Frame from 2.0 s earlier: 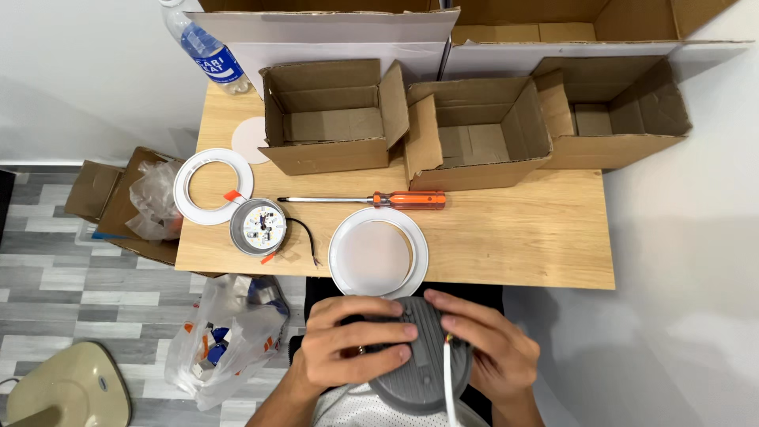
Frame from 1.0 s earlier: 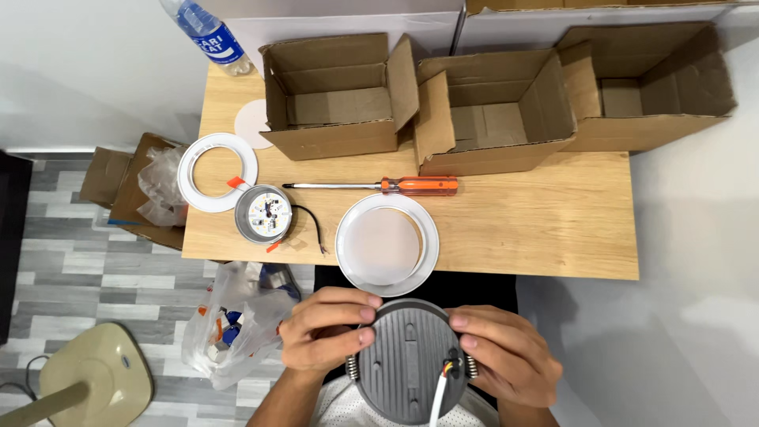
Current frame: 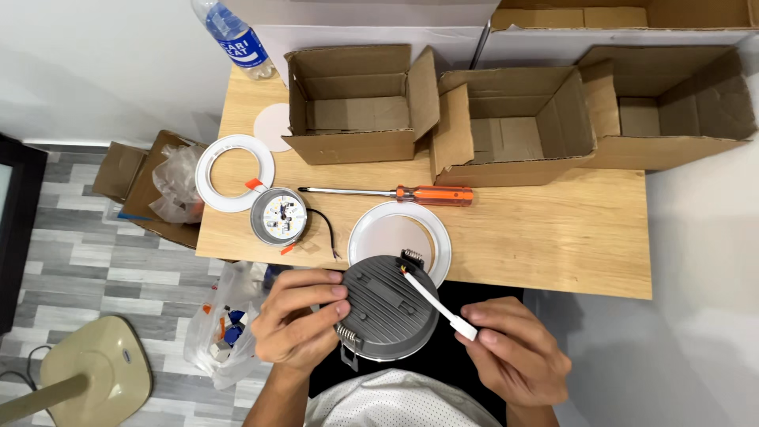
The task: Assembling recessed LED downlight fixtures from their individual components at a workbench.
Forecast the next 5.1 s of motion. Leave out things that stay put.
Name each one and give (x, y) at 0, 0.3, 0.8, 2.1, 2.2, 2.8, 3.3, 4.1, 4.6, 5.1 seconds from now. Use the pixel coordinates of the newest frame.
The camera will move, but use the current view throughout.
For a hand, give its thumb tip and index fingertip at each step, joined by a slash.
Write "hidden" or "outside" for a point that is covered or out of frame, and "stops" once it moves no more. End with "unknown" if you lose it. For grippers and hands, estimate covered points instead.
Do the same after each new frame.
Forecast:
grey ribbed LED housing with white cable: (385, 307) (388, 308) (388, 305) (441, 345) (449, 348) (531, 260) (499, 249) (493, 242) stops
large frosted diffuser disc: (394, 241) (394, 241) (394, 241) (394, 241) (394, 241) (394, 241) (408, 249) (424, 244) (452, 297) (409, 289)
left hand: (339, 298)/(343, 303) (351, 320)/(350, 318) (367, 337)/(363, 346) (417, 365)/(408, 361) (403, 372)/(401, 354) (418, 276)/(394, 251) (411, 293)/(399, 230) (416, 316)/(388, 250) (412, 308)/(406, 291) (397, 319)/(386, 292)
right hand: (459, 329)/(481, 333) (470, 325)/(479, 318) (457, 322)/(472, 317) (545, 331)/(553, 277) (523, 369)/(565, 284) (572, 231)/(571, 230) (532, 220)/(530, 221) (559, 277)/(554, 260) (473, 316)/(488, 295) (395, 344)/(440, 282)

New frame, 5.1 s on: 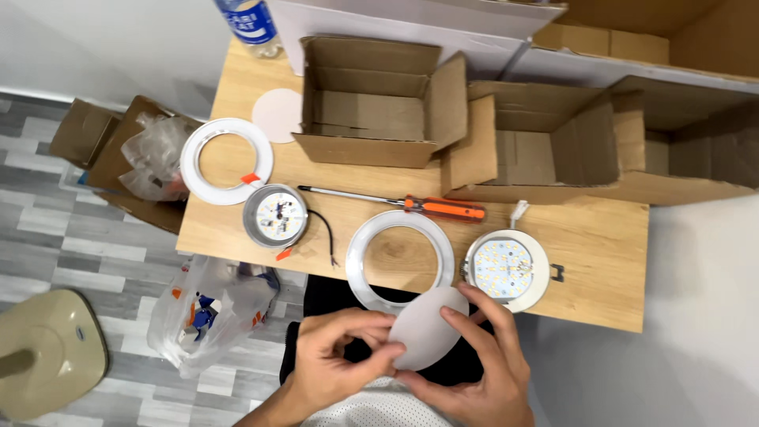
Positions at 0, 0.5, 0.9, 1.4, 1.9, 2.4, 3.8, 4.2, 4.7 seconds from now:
large white trim ring: (400, 262) (399, 265) (398, 266) (398, 233) (419, 207) (425, 243) (393, 270) (393, 273) (393, 282)
large frosted diffuser disc: (427, 329) (512, 304) (510, 302) (562, 308) (571, 300) (523, 335) (375, 323) (373, 314) (370, 327)
left hand: (399, 345)/(390, 316) (382, 335)/(377, 321) (382, 320)/(389, 301) (322, 295)/(346, 277) (343, 259)/(363, 235) (388, 304)/(376, 223) (315, 298)/(393, 245) (314, 299)/(393, 254) (310, 304)/(390, 263)
right hand: (393, 369)/(448, 311) (576, 332)/(497, 252) (588, 323)/(490, 255) (644, 345)/(554, 244) (639, 336)/(572, 230) (589, 373)/(526, 260) (381, 352)/(385, 289) (377, 358)/(376, 308) (378, 377)/(382, 288)

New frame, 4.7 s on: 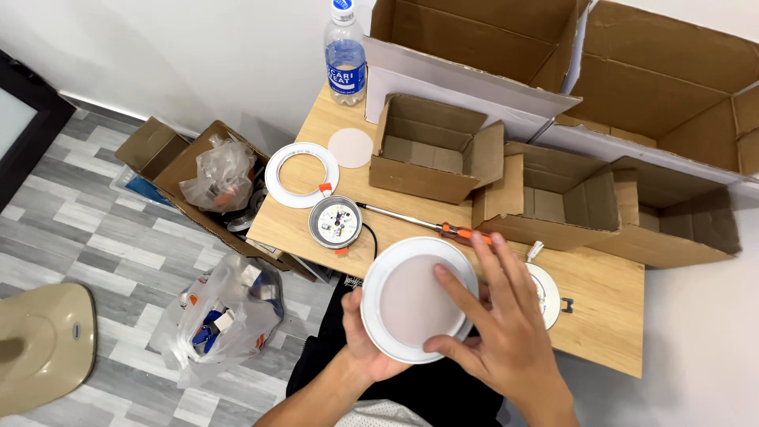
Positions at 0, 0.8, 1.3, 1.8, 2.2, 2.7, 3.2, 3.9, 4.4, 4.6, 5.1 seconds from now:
grey ribbed LED housing with white cable: (543, 295) (543, 295) (543, 295) (543, 295) (543, 295) (543, 295) (543, 295) (543, 295) (543, 295) (543, 295) (551, 317)
large white trim ring: (420, 299) (462, 323) (482, 283) (511, 267) (547, 272) (531, 284) (530, 291) (427, 292) (431, 276) (431, 275) (438, 280)
large frosted diffuser disc: (422, 300) (457, 316) (473, 285) (496, 266) (532, 271) (514, 283) (510, 291) (413, 288) (420, 279) (422, 280) (424, 287)
left hand: (362, 289)/(428, 271) (389, 319)/(410, 242) (432, 282)/(444, 272) (463, 258)/(465, 223) (525, 259)/(524, 216) (512, 285)/(514, 235) (508, 287)/(520, 237) (397, 272)/(428, 285) (407, 292)/(424, 284) (401, 289)/(423, 281) (437, 316)/(450, 267)
right hand: (421, 347)/(437, 270) (492, 364)/(490, 336) (512, 314)/(520, 300) (571, 299)/(588, 266) (600, 299)/(612, 268) (576, 305)/(592, 274) (571, 316)/(589, 281) (464, 318)/(455, 316) (475, 319)/(458, 303) (498, 333)/(526, 301) (546, 346)/(554, 327)

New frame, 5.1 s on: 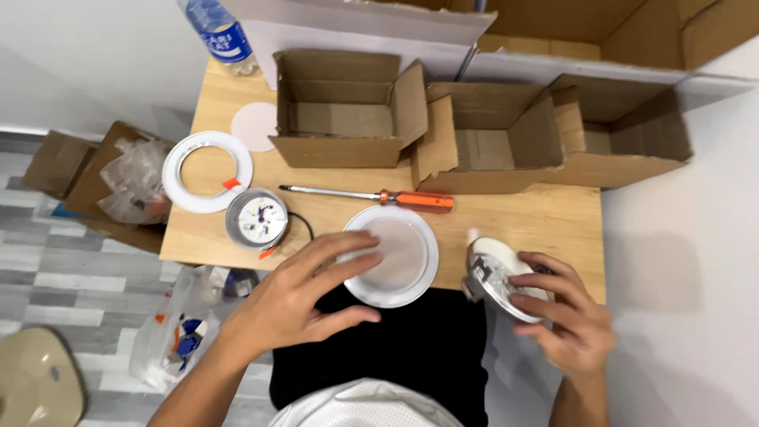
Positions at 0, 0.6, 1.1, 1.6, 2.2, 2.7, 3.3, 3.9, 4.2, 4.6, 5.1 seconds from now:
grey ribbed LED housing with white cable: (505, 280) (408, 242) (404, 241) (400, 246) (393, 257) stops
left hand: (378, 315)/(380, 259) (375, 262)/(367, 227) (368, 238)/(347, 246) (366, 245)/(374, 209) (365, 266)/(371, 225) (360, 269)/(364, 230) (360, 265)/(362, 230) (359, 266)/(361, 229) (360, 268)/(362, 231) (361, 268)/(361, 232) (374, 283)/(365, 229)
right hand: (505, 311)/(511, 288) (449, 228)/(449, 249) (443, 255)/(432, 197) (437, 242)/(425, 207) (425, 248)/(414, 221) (422, 250)/(413, 223) stops

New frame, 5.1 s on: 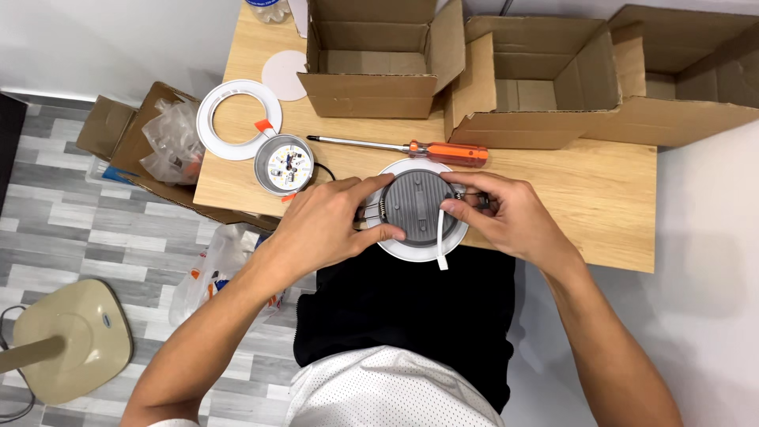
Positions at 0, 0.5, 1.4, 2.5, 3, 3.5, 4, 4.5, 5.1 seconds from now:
grey ribbed LED housing with white cable: (419, 208) (419, 206) (418, 209) (418, 211) (416, 209) (415, 205) (431, 217) (440, 242) (463, 285)
large white trim ring: (417, 211) (417, 211) (417, 211) (417, 211) (417, 211) (417, 211) (432, 217) (449, 246) (476, 288)
left hand: (398, 232)/(391, 179) (399, 232)/(391, 176) (398, 231)/(394, 175) (396, 249)/(392, 179) (395, 247)/(390, 176) (396, 245)/(392, 173) (407, 251)/(439, 171) (438, 297)/(462, 197) (462, 344)/(465, 234)
right hand: (447, 207)/(443, 179) (446, 232)/(443, 174) (447, 246)/(441, 175) (446, 251)/(441, 180) (444, 249)/(438, 183) (439, 251)/(436, 176) (440, 253)/(445, 184) (481, 274)/(511, 198) (501, 341)/(493, 234)

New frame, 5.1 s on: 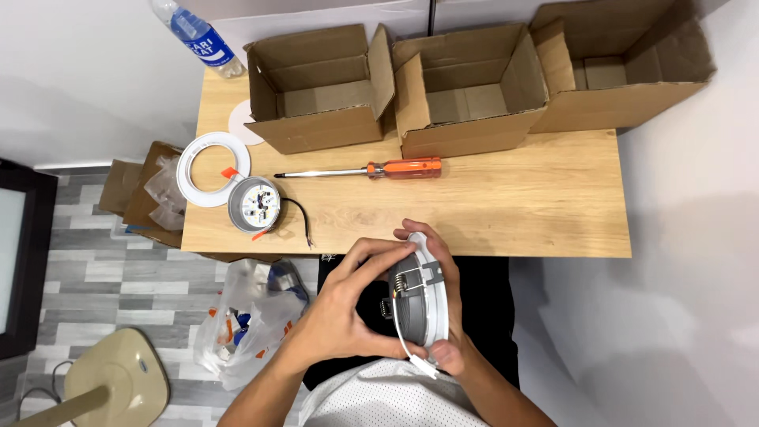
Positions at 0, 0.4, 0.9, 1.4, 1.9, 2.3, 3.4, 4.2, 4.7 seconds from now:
grey ribbed LED housing with white cable: (410, 299) (410, 307) (421, 311) (433, 310) (403, 323) (390, 314) (363, 271) hidden hidden
large white trim ring: (432, 299) (432, 306) (440, 307) (451, 309) (429, 319) (410, 315) (378, 309) (370, 290) (383, 287)
large frosted diffuser disc: hidden hidden hidden hidden hidden hidden (382, 309) (369, 288) (387, 287)
left hand: (423, 355)/(414, 248) (419, 369)/(414, 255) (429, 350)/(419, 255) (447, 352)/(443, 267) (405, 351)/(414, 275) (387, 331)/(406, 271) (348, 295)/(387, 254) (329, 259)/(373, 241) (345, 271)/(385, 255)
right hand: (439, 351)/(429, 246) (436, 354)/(422, 248) (456, 335)/(447, 239) (476, 327)/(454, 236) (439, 251)/(418, 248) (395, 391)/(423, 265) (370, 339)/(388, 232) (385, 282)/(396, 230) (356, 351)/(370, 237)

